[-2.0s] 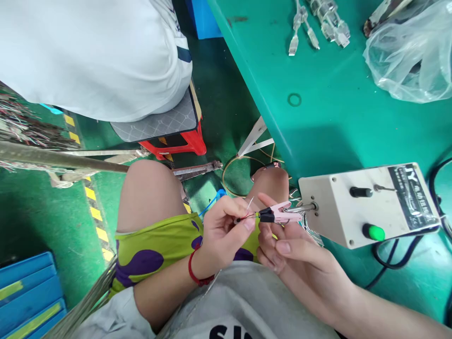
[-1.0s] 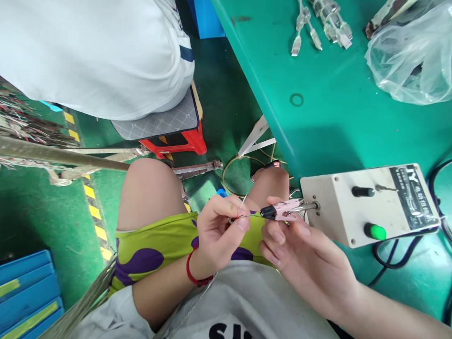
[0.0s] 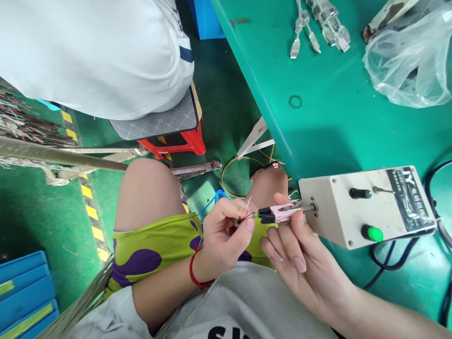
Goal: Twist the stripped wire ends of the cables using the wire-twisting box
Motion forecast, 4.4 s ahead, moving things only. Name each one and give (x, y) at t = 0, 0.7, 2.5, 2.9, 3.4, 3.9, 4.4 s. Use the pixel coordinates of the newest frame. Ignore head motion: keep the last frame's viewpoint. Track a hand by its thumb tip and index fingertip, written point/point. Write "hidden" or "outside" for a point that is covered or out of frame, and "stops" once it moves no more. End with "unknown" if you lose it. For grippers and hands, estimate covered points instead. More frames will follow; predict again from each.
grey cable with stripped coloured wires: (239, 221) (238, 225) (255, 257) (258, 257) (266, 266) (255, 255) (248, 251)
left hand: (252, 218)/(245, 226) (248, 224)/(245, 226) (268, 251)/(263, 252) (262, 261)/(268, 263) (272, 276)/(274, 282) (267, 261)/(269, 261) (265, 257)/(262, 251)
right hand: (284, 209)/(277, 195) (270, 234)/(283, 239) (265, 244)/(273, 266) (271, 243)/(270, 256) (269, 234)/(268, 253) (265, 262)/(270, 262) (266, 247)/(258, 244)

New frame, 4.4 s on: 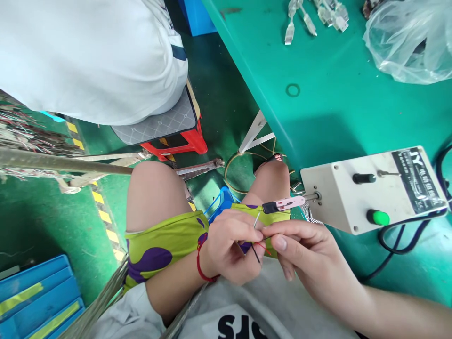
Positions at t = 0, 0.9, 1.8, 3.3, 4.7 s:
grey cable with stripped coloured wires: (252, 242) (237, 212) (241, 210) (236, 212) (240, 214)
left hand: (270, 246)/(266, 242) (250, 208)/(247, 211) (255, 207)/(251, 212) (248, 212)/(249, 214) (255, 212)/(253, 214)
right hand: (270, 237)/(262, 235) (296, 199)/(269, 213) (298, 191)/(273, 185) (277, 229)/(289, 233) (296, 190)/(274, 191)

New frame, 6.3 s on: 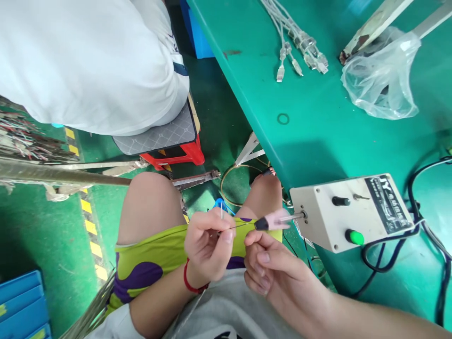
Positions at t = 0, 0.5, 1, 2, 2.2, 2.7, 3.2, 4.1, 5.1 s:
grey cable with stripped coloured wires: (220, 231) (253, 263) (261, 264) (235, 239) (230, 233) stops
left hand: (232, 230)/(231, 231) (259, 258)/(263, 259) (263, 273)/(267, 270) (245, 235)/(247, 241) (242, 228)/(244, 233) (243, 225)/(249, 230) (244, 226)/(250, 230) (244, 228)/(246, 233) (243, 229)/(243, 233)
right hand: (256, 254)/(250, 245) (272, 256)/(267, 258) (268, 249)/(270, 261) (288, 212)/(263, 223) (289, 211)/(262, 211) (286, 210)/(262, 208) (288, 211)/(260, 212) (255, 253)/(258, 246) (285, 216)/(263, 207)

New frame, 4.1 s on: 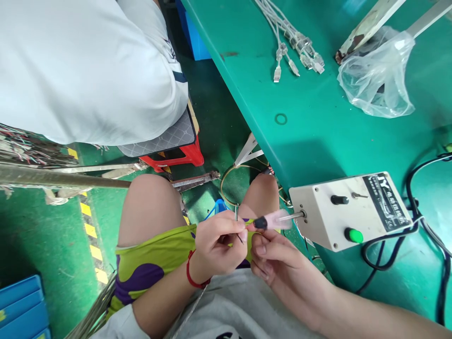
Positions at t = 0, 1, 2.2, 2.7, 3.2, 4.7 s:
right hand: (255, 253)/(258, 247) (284, 216)/(262, 207) (262, 241)/(253, 213) (267, 238)/(255, 208) (288, 208)/(261, 208) (257, 254)/(265, 248)

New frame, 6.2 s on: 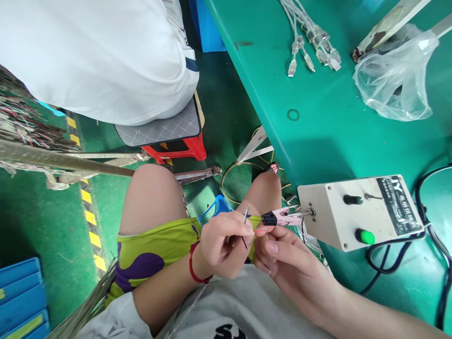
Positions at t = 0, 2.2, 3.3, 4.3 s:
grey cable with stripped coloured wires: (242, 234) (268, 254) (284, 260) (101, 312)
left hand: (250, 232)/(253, 235) (253, 264)/(264, 258) (274, 286)/(280, 265) (84, 205)/(129, 241)
right hand: (266, 238)/(261, 239) (273, 240)/(273, 259) (294, 249)/(291, 265) (293, 268)/(271, 266)

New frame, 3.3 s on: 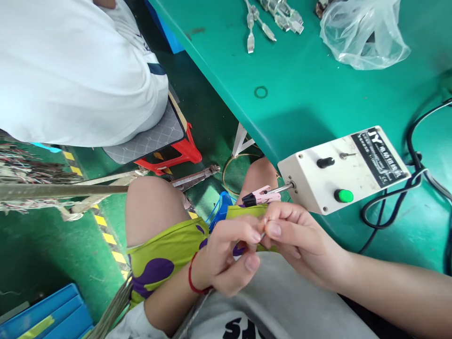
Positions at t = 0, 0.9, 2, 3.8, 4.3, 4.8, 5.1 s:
grey cable with stripped coloured wires: (260, 235) (112, 316) hidden hidden hidden hidden hidden
left hand: (256, 262)/(256, 241) (74, 226)/(124, 250) unknown
right hand: (263, 223)/(268, 239) (268, 241)/(250, 244) (261, 254)/(248, 251) unknown

